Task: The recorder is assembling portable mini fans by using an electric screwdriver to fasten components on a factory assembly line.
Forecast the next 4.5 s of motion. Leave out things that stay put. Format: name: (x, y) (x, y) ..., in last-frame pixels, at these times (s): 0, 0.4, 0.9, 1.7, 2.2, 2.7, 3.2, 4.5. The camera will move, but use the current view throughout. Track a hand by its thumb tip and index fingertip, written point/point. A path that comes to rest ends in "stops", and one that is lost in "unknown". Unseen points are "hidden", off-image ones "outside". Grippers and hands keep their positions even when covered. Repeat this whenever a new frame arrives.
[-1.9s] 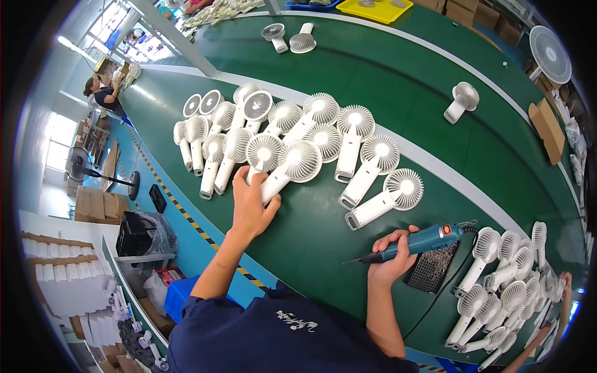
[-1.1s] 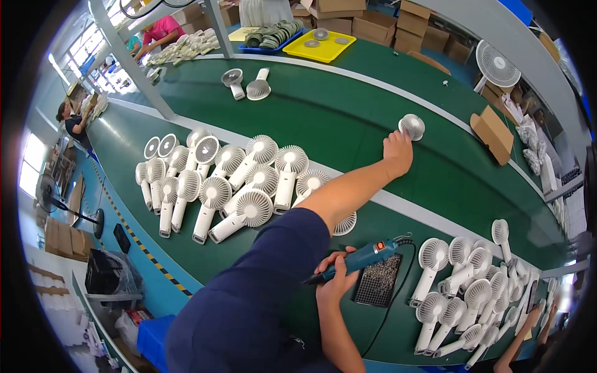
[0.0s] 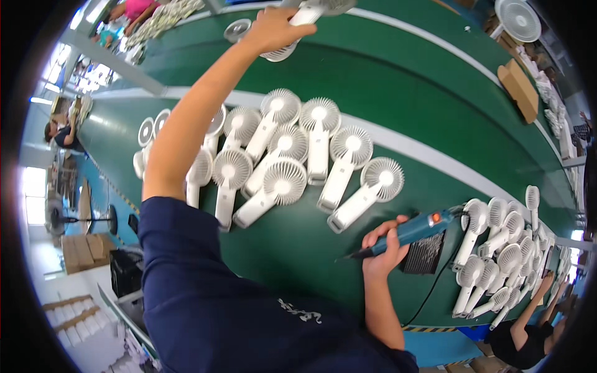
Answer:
teal electric screwdriver: (410, 231) (404, 229) (408, 229) (406, 230) (458, 295) (485, 299) (475, 294) (459, 292)
white handheld mini fan: (271, 191) (271, 191) (261, 203) stops
white handheld mini fan: (317, 8) (350, 206) (337, 193) (329, 212) stops
white handheld mini fan: (281, 45) (314, 188) (309, 188) (296, 211) stops
white handheld mini fan: (239, 33) (239, 33) (239, 33) (279, 22) (379, 237) (389, 240) (389, 234) (389, 234)
left hand: (311, 33)/(301, 23) (333, 237)/(322, 214) (337, 199)/(312, 152) (286, 46)/(272, 39) (374, 259)/(375, 249) (379, 261)/(386, 253) (372, 258)/(365, 241) (381, 283)/(383, 274)
right hand: (391, 229)/(400, 216) (389, 226)/(393, 213) (389, 228)/(394, 215) (382, 229)/(391, 217) (457, 307)/(453, 272) (484, 336)/(503, 272) (476, 329)/(489, 268) (482, 319)/(478, 272)

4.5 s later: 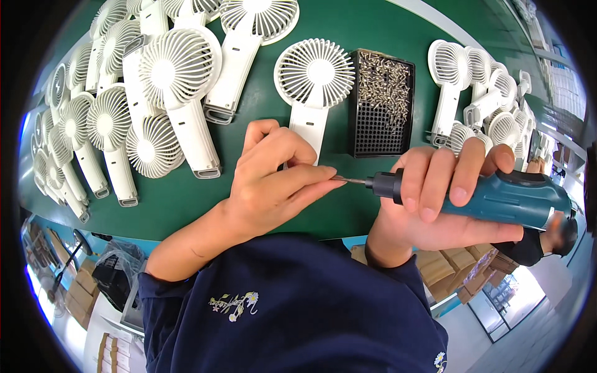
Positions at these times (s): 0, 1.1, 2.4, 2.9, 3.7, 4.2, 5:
teal electric screwdriver: (476, 195) (432, 262) (493, 191) (472, 225) (477, 196) (460, 232) (407, 284)
left hand: (326, 185)/(322, 170) (321, 182)/(338, 141) (322, 168)/(339, 138) (332, 178)/(329, 162) (330, 180)/(334, 164) (323, 182)/(333, 161) (315, 175)/(332, 147)
right hand: (518, 248)/(512, 157) (436, 329)/(463, 231) (500, 249)/(525, 154) (503, 286)/(519, 201) (519, 241)/(508, 163) (491, 294)/(504, 199) (399, 324)/(419, 253)

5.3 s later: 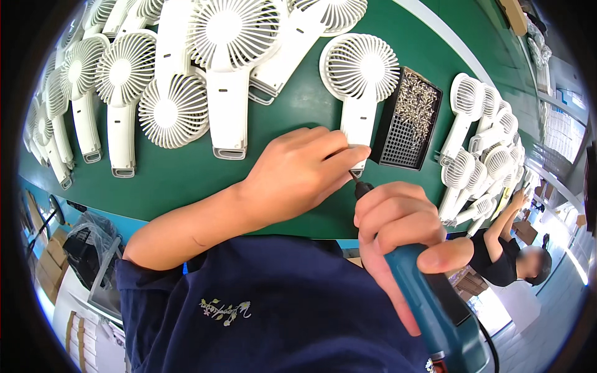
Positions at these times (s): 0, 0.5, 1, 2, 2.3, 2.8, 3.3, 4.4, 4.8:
teal electric screwdriver: (424, 284) (463, 227) (371, 176) (395, 218) (389, 217) (418, 239) (489, 260) (473, 293) (503, 263)
white handheld mini fan: (230, 62) (230, 62) (230, 62) (230, 62) (230, 62) (230, 62) (230, 62) (245, 45) (296, 47)
white handheld mini fan: (359, 93) (358, 95) (325, 104) (339, 111) (319, 101) (387, 135) (501, 224) hidden hidden
left hand: (338, 174)/(364, 152) (353, 173)/(373, 128) (345, 157)/(351, 126) (382, 123)/(375, 152) (370, 118)/(364, 151) (409, 202)/(414, 176) (341, 200)/(360, 176) (257, 119)/(248, 64) (277, 123)/(281, 65)
right hand: (411, 313)/(440, 256) (459, 261)/(439, 186) (345, 192)/(369, 172) (343, 212)/(363, 198) (344, 215)/(360, 202) (389, 228)/(406, 217) (489, 250)/(488, 250) (474, 307)/(482, 277) (501, 297)/(529, 242)

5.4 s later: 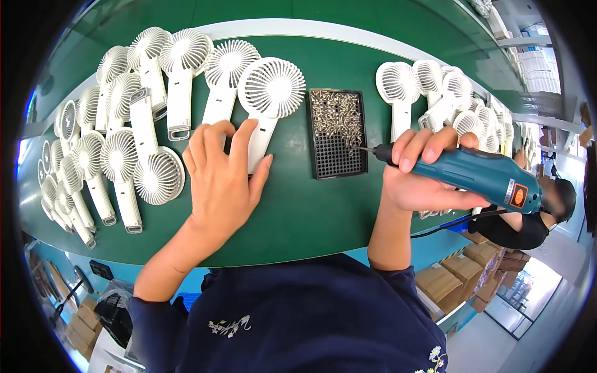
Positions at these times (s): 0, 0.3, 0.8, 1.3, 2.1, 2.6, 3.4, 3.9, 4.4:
teal electric screwdriver: (464, 170) (462, 170) (463, 178) (462, 179) (437, 181) (440, 192) (387, 236) (367, 244) (434, 204)
white handheld mini fan: (267, 110) (272, 104) (273, 118) (268, 122) (278, 125) stops
white handheld mini fan: (225, 86) (228, 86) (219, 109) (216, 114) (225, 130) stops
left hand: (258, 158)/(254, 122) (260, 149)/(260, 111) (289, 172)/(296, 118) (324, 234)/(332, 183) (287, 194)/(288, 144) (304, 197)/(307, 186) (293, 198)/(297, 186) stops
right hand: (485, 214)/(473, 131) (485, 213)/(471, 136) (486, 217)/(477, 141) (490, 221)/(481, 145) (466, 222)/(425, 142) (488, 220)/(464, 145) (417, 270)/(377, 197) (363, 249)/(356, 209) (471, 256)/(452, 164)

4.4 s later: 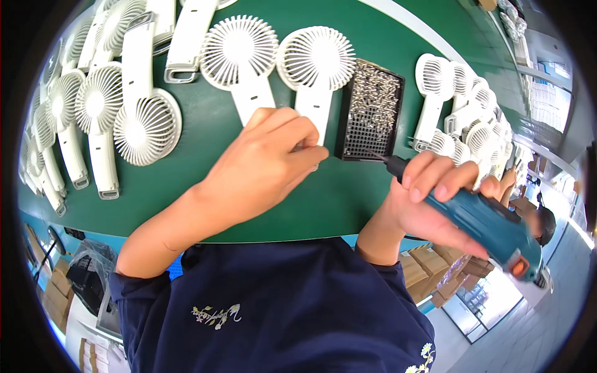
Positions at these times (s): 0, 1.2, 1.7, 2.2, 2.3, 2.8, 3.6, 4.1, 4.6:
teal electric screwdriver: (466, 213) (468, 216) (474, 211) (458, 229) (448, 249) (424, 251) (414, 256) (462, 210) (463, 208)
white handheld mini fan: (247, 77) (247, 77) (247, 77) (247, 77) (247, 77) (247, 77) (247, 77) (247, 77) (251, 97)
left hand: (305, 169)/(320, 155) (329, 178)/(334, 168) (344, 169)/(352, 160) (324, 185)/(346, 160) (312, 176)/(349, 135) (307, 168)/(330, 136) (307, 167)/(330, 135) (303, 164)/(327, 135) (306, 177)/(322, 148)
right hand: (484, 266)/(499, 184) (496, 252)/(504, 190) (501, 252)/(504, 192) (488, 278)/(498, 209) (468, 303)/(487, 225) (451, 291)/(453, 217) (424, 294)/(427, 222) (483, 267)/(500, 176) (486, 261)/(502, 173)

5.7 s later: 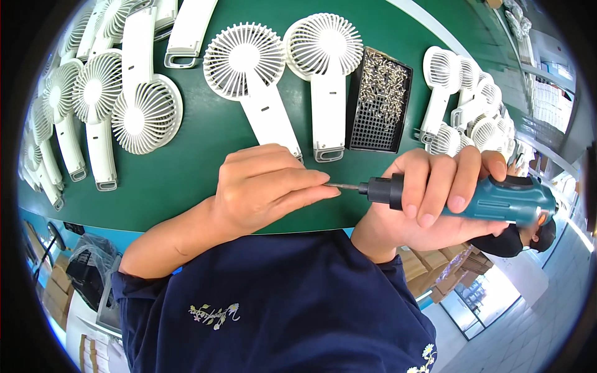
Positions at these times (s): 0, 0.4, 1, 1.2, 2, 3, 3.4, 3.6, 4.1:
teal electric screwdriver: (466, 197) (452, 229) (421, 243) (415, 248) (477, 180) (459, 213) (455, 219) (456, 218) (451, 233)
left hand: (326, 193)/(321, 174) (284, 167)/(299, 127) (280, 165)/(294, 130) (280, 165)/(294, 130) (290, 158)/(302, 124) (302, 188)/(307, 177) (301, 192)/(306, 182) (301, 193)/(305, 184) (306, 203)/(314, 179)
right hand: (511, 229)/(504, 167) (487, 286)/(499, 207) (448, 292)/(446, 211) (435, 274)/(431, 215) (491, 234)/(503, 136) (502, 247)/(503, 171) (499, 256)/(494, 186) (500, 256)/(491, 183) (490, 266)/(471, 216)

